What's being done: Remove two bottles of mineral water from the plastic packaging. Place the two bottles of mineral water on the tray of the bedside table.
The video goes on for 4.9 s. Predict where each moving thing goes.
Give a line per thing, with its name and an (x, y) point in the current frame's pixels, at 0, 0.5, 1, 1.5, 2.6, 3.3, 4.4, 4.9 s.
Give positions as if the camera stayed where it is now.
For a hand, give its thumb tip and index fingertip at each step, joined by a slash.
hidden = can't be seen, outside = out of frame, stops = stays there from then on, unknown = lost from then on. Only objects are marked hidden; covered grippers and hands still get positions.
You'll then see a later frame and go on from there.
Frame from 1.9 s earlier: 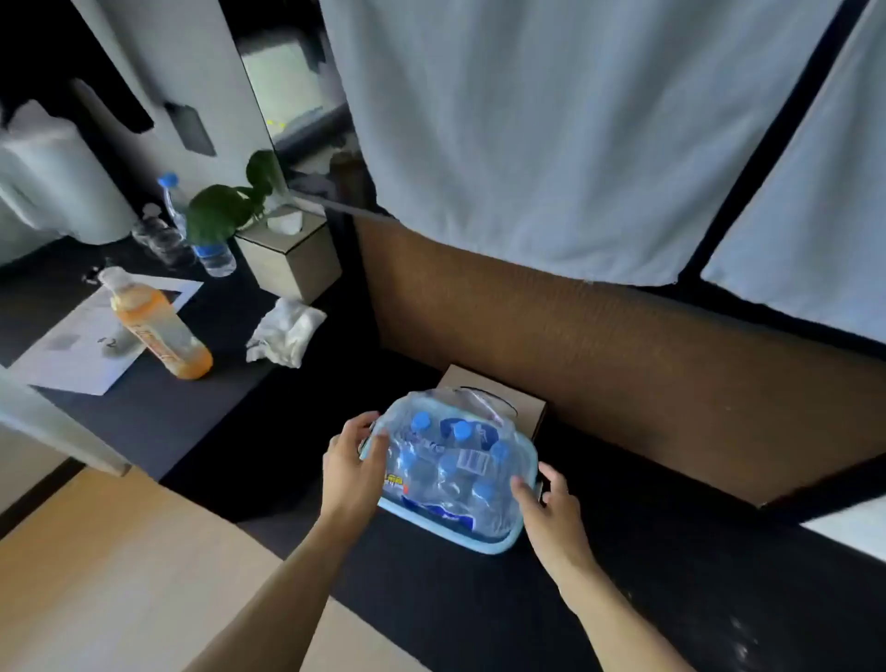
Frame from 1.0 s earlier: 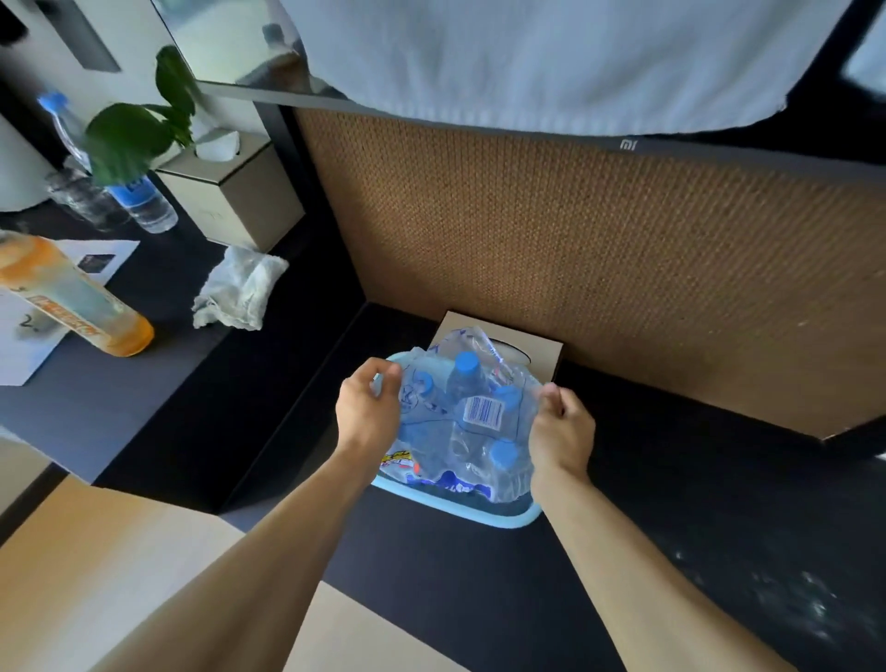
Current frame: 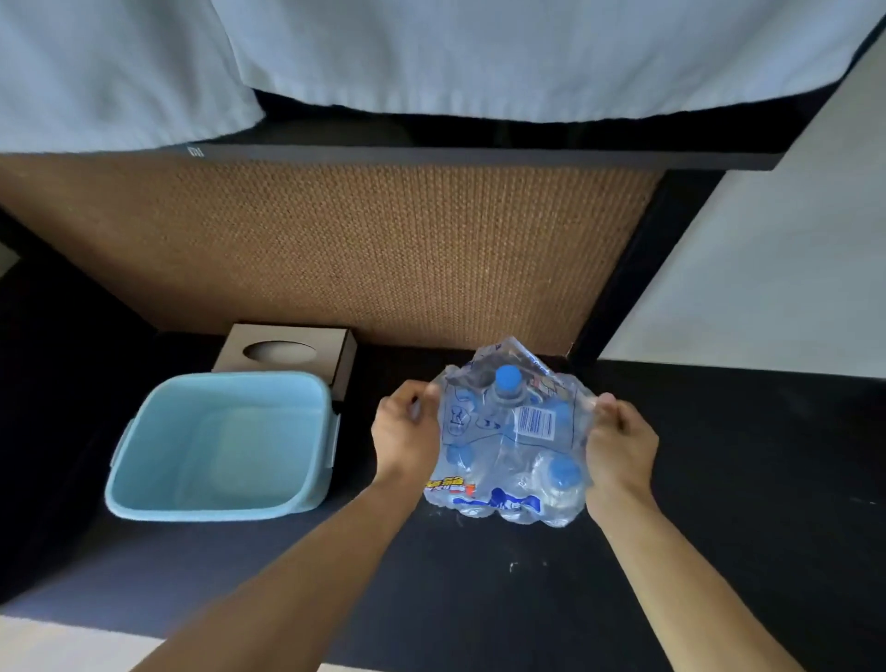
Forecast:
plastic-wrapped pack of water bottles: (508, 441) (527, 444) (521, 449) (565, 453) (565, 453) hidden hidden hidden
blue-capped water bottle: (507, 398) (517, 411) (525, 427) (521, 427) hidden hidden hidden hidden
left hand: (432, 385)/(441, 403) (441, 390)/(448, 396) (438, 399)/(435, 396) (499, 435)/(487, 400) unknown
right hand: (606, 396)/(585, 416) (629, 414)/(611, 444) (617, 420)/(600, 422) (506, 419)/(526, 395) unknown

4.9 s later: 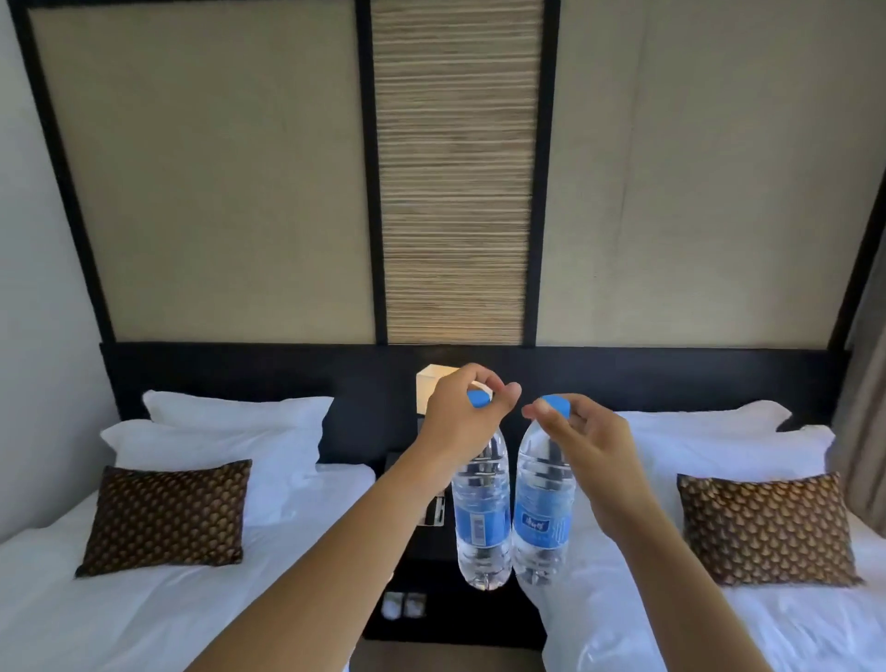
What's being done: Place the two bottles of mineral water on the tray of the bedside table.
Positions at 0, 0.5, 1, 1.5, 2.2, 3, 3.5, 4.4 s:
blue-capped water bottle: (482, 496) (483, 396) (513, 430) (502, 469) (494, 467) stops
blue-capped water bottle: (544, 495) (509, 393) (529, 421) (517, 467) (509, 467) stops
left hand: (518, 382)/(506, 390) (505, 338)/(498, 341) (523, 389)/(515, 396) (512, 440)/(505, 446) (504, 441)/(499, 447) (500, 449)/(495, 440) stops
right hand: (535, 398)/(530, 404) (503, 344)/(501, 350) (523, 389)/(521, 392) (514, 442)/(512, 444) (506, 447)/(507, 445) stops

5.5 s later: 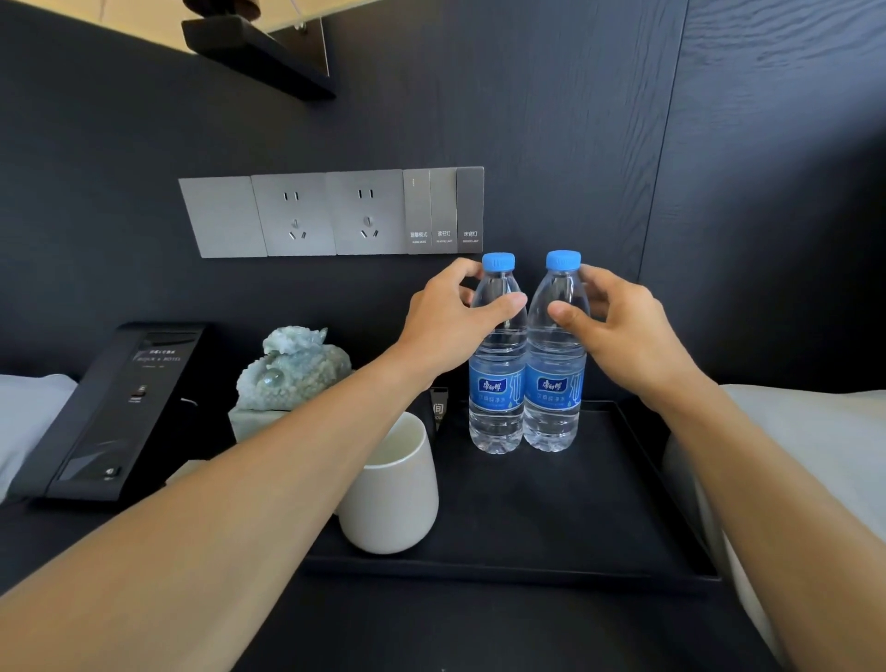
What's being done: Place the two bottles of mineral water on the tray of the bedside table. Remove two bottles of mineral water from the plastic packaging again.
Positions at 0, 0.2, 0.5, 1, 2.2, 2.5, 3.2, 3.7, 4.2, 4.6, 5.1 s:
blue-capped water bottle: (497, 360) (497, 359) (499, 360) (500, 357) (487, 418) (487, 418) hidden hidden hidden hidden hidden
blue-capped water bottle: (556, 358) (556, 357) (559, 356) (560, 357) (543, 381) (543, 381) hidden hidden hidden hidden hidden
left hand: (519, 291)/(497, 272) (519, 292)/(494, 270) (529, 297)/(499, 272) (524, 297)/(494, 270) (584, 226)/(574, 206) unknown
right hand: (556, 303)/(563, 266) (556, 304)/(568, 265) (555, 302)/(575, 266) (557, 303)/(575, 268) (624, 239)/(626, 204) unknown

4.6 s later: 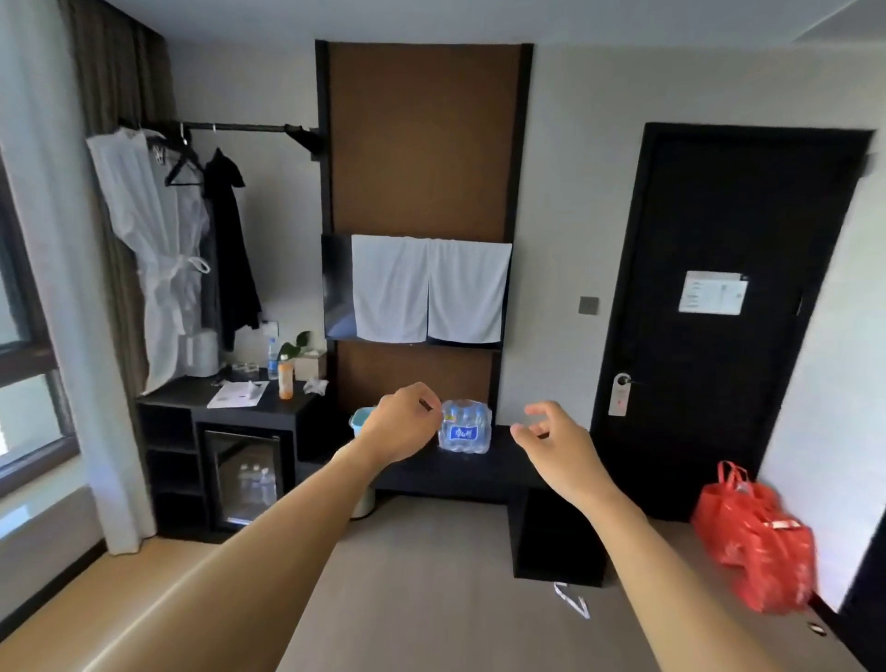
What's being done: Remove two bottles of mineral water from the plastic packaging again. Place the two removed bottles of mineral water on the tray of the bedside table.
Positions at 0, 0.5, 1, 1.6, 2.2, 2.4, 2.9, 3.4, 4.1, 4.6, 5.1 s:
blue-capped water bottle: hidden hidden hidden (465, 402) (466, 407) (467, 404) (468, 413) (480, 367) (538, 319) (523, 395) outside
blue-capped water bottle: hidden hidden hidden hidden (477, 410) (477, 411) (476, 413) (491, 369) (543, 316) (480, 381) outside
left hand: (437, 412)/(442, 413) (459, 339)/(462, 339) (454, 339)/(456, 339) (461, 396)/(464, 398) (462, 406)/(465, 410) (466, 408)/(463, 407) (470, 416)/(469, 414) (488, 369)/(485, 368) (554, 298)/(556, 309) (530, 334)/(546, 366) outside
right hand: (514, 425)/(522, 411) (489, 342)/(492, 339) (469, 340)/(471, 338) (473, 390)/(474, 390) (476, 406)/(482, 406) (476, 408)/(483, 408) (473, 409)/(480, 411) (492, 368)/(493, 365) (552, 302)/(558, 305) (507, 344)/(519, 350) outside

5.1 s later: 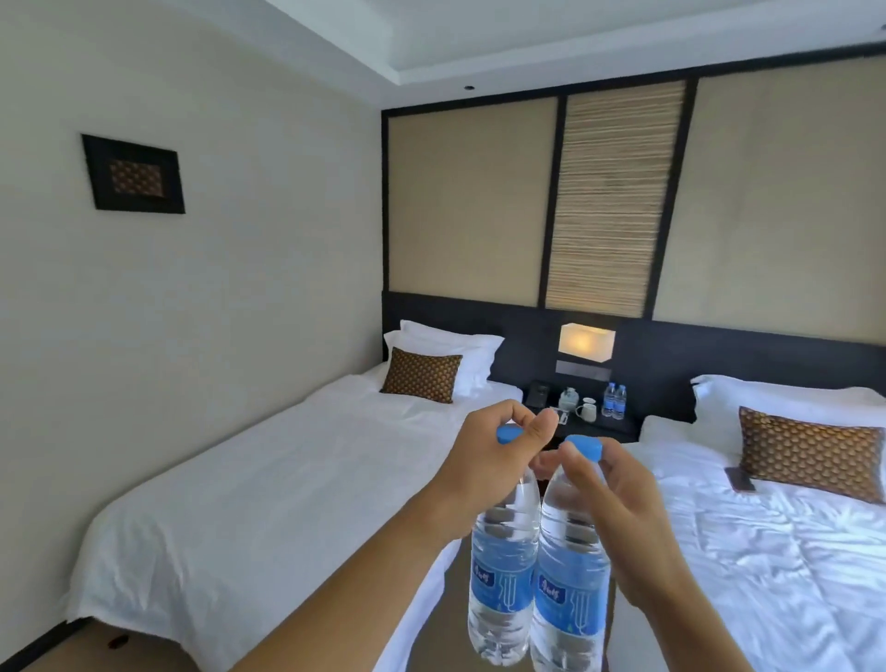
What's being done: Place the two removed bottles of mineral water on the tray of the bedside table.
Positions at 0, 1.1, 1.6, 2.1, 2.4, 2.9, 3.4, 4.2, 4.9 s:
blue-capped water bottle: (504, 551) (594, 313) (608, 329) (614, 385) (610, 401) stops
blue-capped water bottle: (572, 568) (612, 302) (621, 324) (624, 383) (619, 399) stops
left hand: (554, 410)/(541, 443) (608, 280)/(606, 289) (622, 308)/(618, 315) (625, 368)/(621, 373) (620, 384)/(617, 389) (619, 386)/(615, 389) stops
right hand: (562, 445)/(548, 454) (607, 281)/(617, 287) (618, 309)/(630, 315) (621, 370)/(630, 374) (617, 386)/(626, 391) stops

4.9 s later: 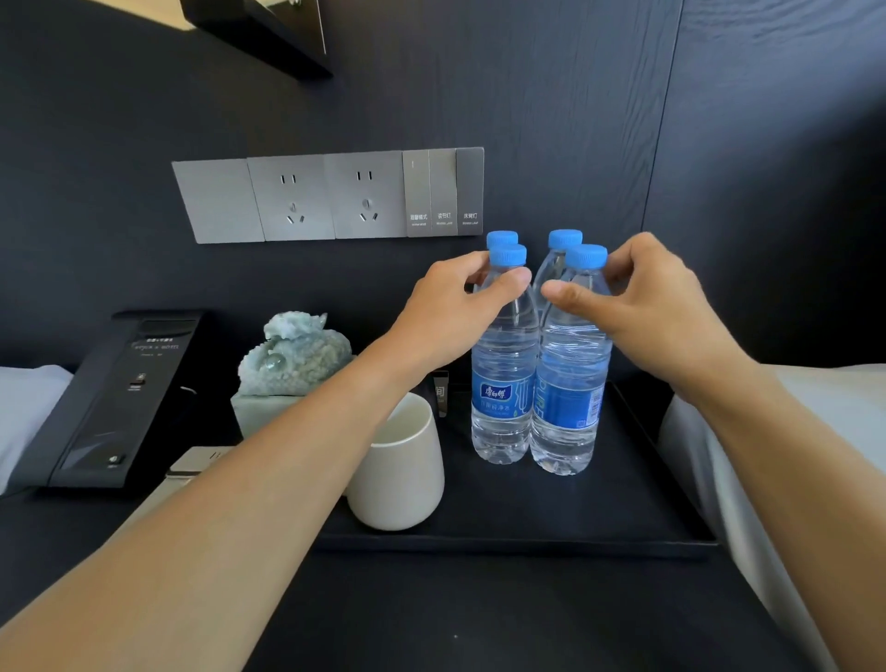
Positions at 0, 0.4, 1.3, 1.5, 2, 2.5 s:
left hand: (525, 267)/(521, 266) (522, 270)/(518, 266) (523, 273)/(523, 270) (524, 272)/(526, 270) (524, 273)/(525, 268) (529, 290)/(523, 277)
right hand: (549, 283)/(600, 277) (567, 272)/(581, 278) (564, 300)/(582, 267) (559, 303)/(576, 277) (558, 322)/(577, 274) (563, 319)/(573, 267)

